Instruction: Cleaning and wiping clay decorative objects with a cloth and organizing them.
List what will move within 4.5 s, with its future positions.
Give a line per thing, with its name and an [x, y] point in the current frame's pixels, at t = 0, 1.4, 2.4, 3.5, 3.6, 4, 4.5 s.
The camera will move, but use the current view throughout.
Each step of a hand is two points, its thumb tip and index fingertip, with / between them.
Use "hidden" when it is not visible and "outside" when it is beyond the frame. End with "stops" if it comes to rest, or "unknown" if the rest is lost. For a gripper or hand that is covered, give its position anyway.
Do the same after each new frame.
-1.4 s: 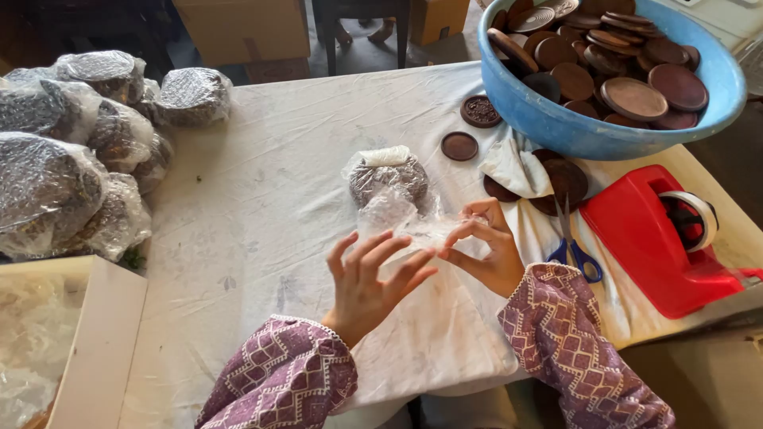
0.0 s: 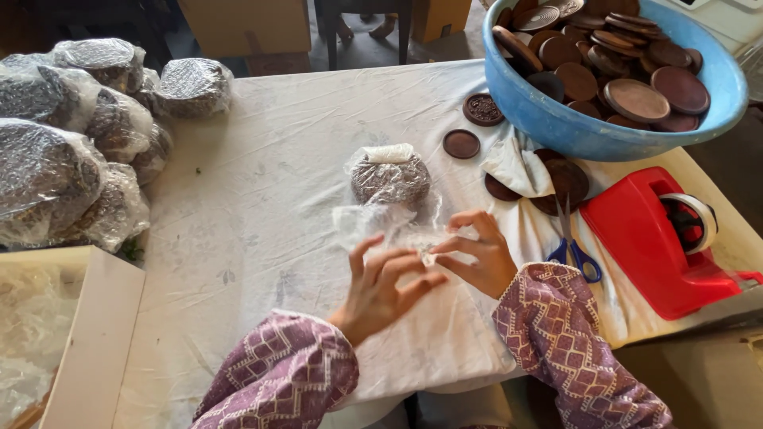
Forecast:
left hand: [441, 287]/[432, 263] [421, 256]/[414, 238] [375, 221]/[379, 220] [391, 296]/[392, 278] [415, 276]/[416, 250] [443, 326]/[429, 248] [441, 334]/[421, 257]
right hand: [438, 261]/[437, 249] [440, 260]/[442, 245] [465, 239]/[450, 243] [442, 283]/[439, 280] [442, 286]/[440, 280] [492, 278]/[469, 257] [464, 254]/[457, 246]

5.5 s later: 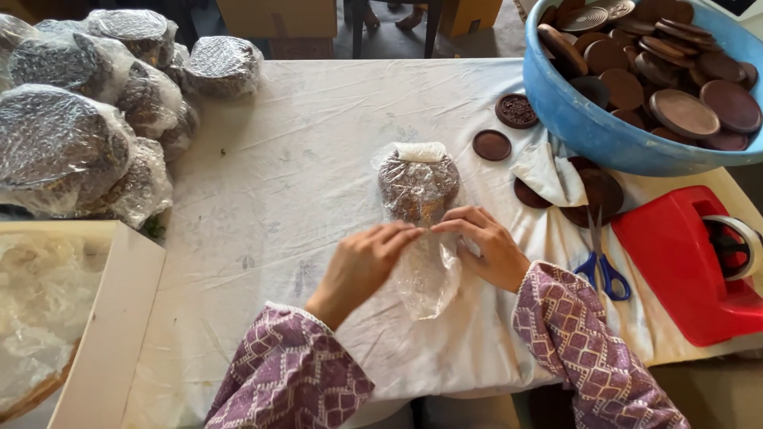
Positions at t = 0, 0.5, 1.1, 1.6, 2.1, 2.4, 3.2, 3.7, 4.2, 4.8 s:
left hand: [410, 246]/[416, 231] [411, 266]/[408, 256] [453, 325]/[440, 297] [421, 254]/[424, 243] [408, 269]/[408, 251] [430, 269]/[425, 260] [403, 242]/[404, 213] [444, 291]/[448, 239] [455, 317]/[455, 256] [456, 322]/[448, 259]
right hand: [460, 245]/[438, 228] [445, 236]/[455, 228] [466, 244]/[461, 255] [444, 336]/[439, 293] [465, 282]/[465, 287] [469, 274]/[465, 280] [469, 256]/[477, 267] [460, 255]/[482, 225] [494, 237]/[500, 234] [478, 241]/[472, 217]

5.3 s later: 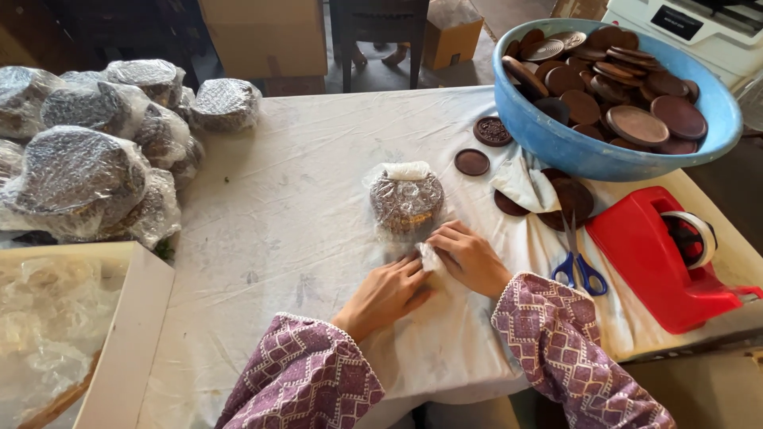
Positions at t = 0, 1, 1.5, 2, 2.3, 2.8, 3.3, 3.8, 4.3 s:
left hand: [432, 294]/[426, 276] [421, 259]/[422, 230] [407, 255]/[395, 209] [409, 251]/[404, 229] [405, 247]/[403, 227] [403, 218]/[392, 194] [413, 213]/[406, 209] [418, 213]/[404, 215] [417, 211]/[393, 202]
right hand: [439, 252]/[431, 242] [433, 258]/[430, 238] [436, 244]/[437, 234] [427, 241]/[434, 234] [420, 216]/[428, 207] [421, 209]/[424, 203] [419, 206]/[421, 186] [418, 206]/[417, 212] [416, 208]/[422, 218]

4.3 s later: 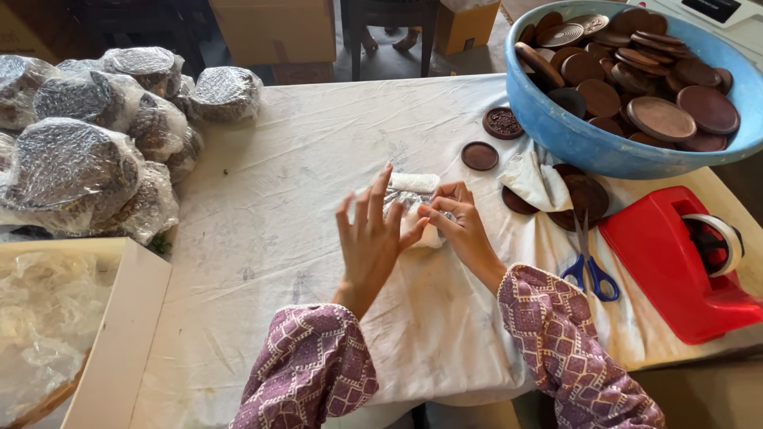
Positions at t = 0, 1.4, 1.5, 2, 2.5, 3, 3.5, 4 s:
bubble-wrapped stack of brown discs: [411, 210] [416, 208] [417, 210] [422, 218] [417, 216] [418, 228] stops
left hand: [423, 215]/[397, 205] [418, 213]/[366, 183] [421, 216]/[366, 178] [431, 241]/[429, 229] [451, 254]/[430, 228] [454, 261]/[431, 235] [451, 257]/[426, 236] [450, 256]/[426, 235]
right hand: [423, 211]/[429, 222] [422, 213]/[444, 168] [423, 218]/[443, 170] [429, 221]/[453, 176] [431, 217]/[452, 174] [522, 253]/[566, 201] outside outside

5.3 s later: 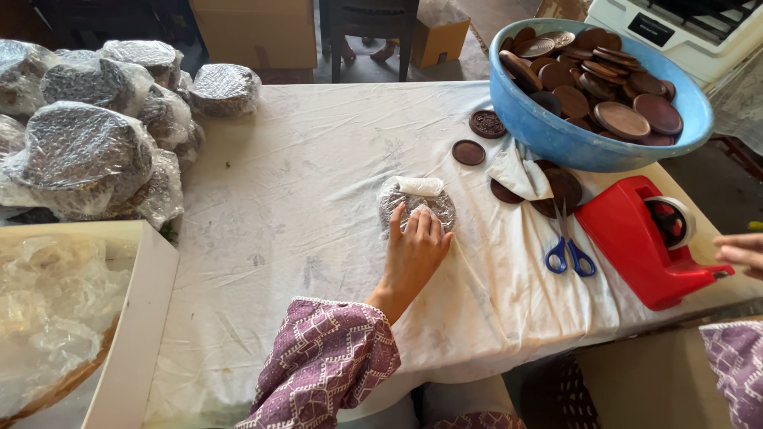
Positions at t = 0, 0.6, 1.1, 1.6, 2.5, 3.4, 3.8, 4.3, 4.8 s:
strip of clear tape: [703, 238] [701, 253] [720, 280] outside [427, 193] [416, 197] hidden hidden hidden
left hand: [449, 232]/[430, 216] [447, 235]/[429, 217] [445, 233]/[429, 216] [431, 221]/[433, 198] [428, 220]/[408, 191] [429, 215]/[409, 200] stops
right hand: [722, 246]/[719, 243] [727, 295]/[744, 303] [725, 287]/[745, 288] outside [439, 196]/[434, 174] [426, 209]/[426, 188] [424, 205]/[426, 173] [451, 221]/[429, 210] [460, 200]/[434, 200]

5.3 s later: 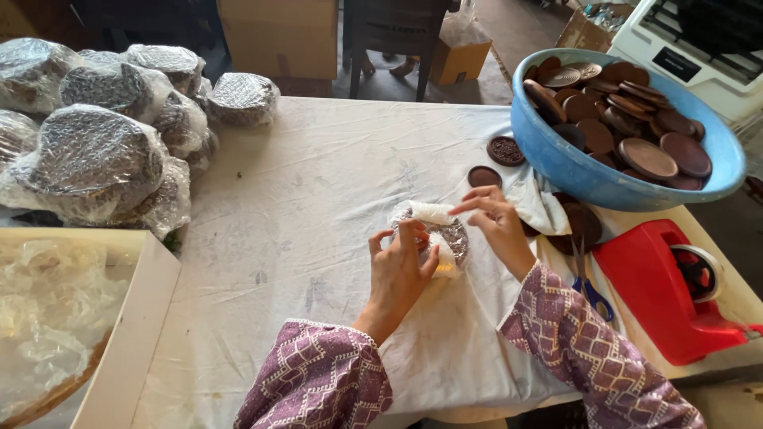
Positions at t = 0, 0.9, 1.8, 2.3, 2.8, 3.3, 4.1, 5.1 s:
bubble-wrapped stack of brown discs: [429, 236] [430, 234] [432, 240] [437, 214] [432, 226] [429, 221] [425, 231] [435, 229]
left hand: [438, 246]/[421, 229] [433, 241]/[426, 234] [400, 228]/[391, 241] [396, 214]/[397, 204] [405, 220]/[373, 189] [423, 245]/[398, 198] [392, 223]/[375, 208] [402, 236]/[390, 202]
right hand: [472, 218]/[454, 213] [457, 219]/[458, 191] [476, 214]/[467, 237] [517, 200]/[486, 213] [469, 219]/[478, 188] [428, 251]/[453, 191] [461, 223]/[460, 220] [464, 236]/[462, 212]

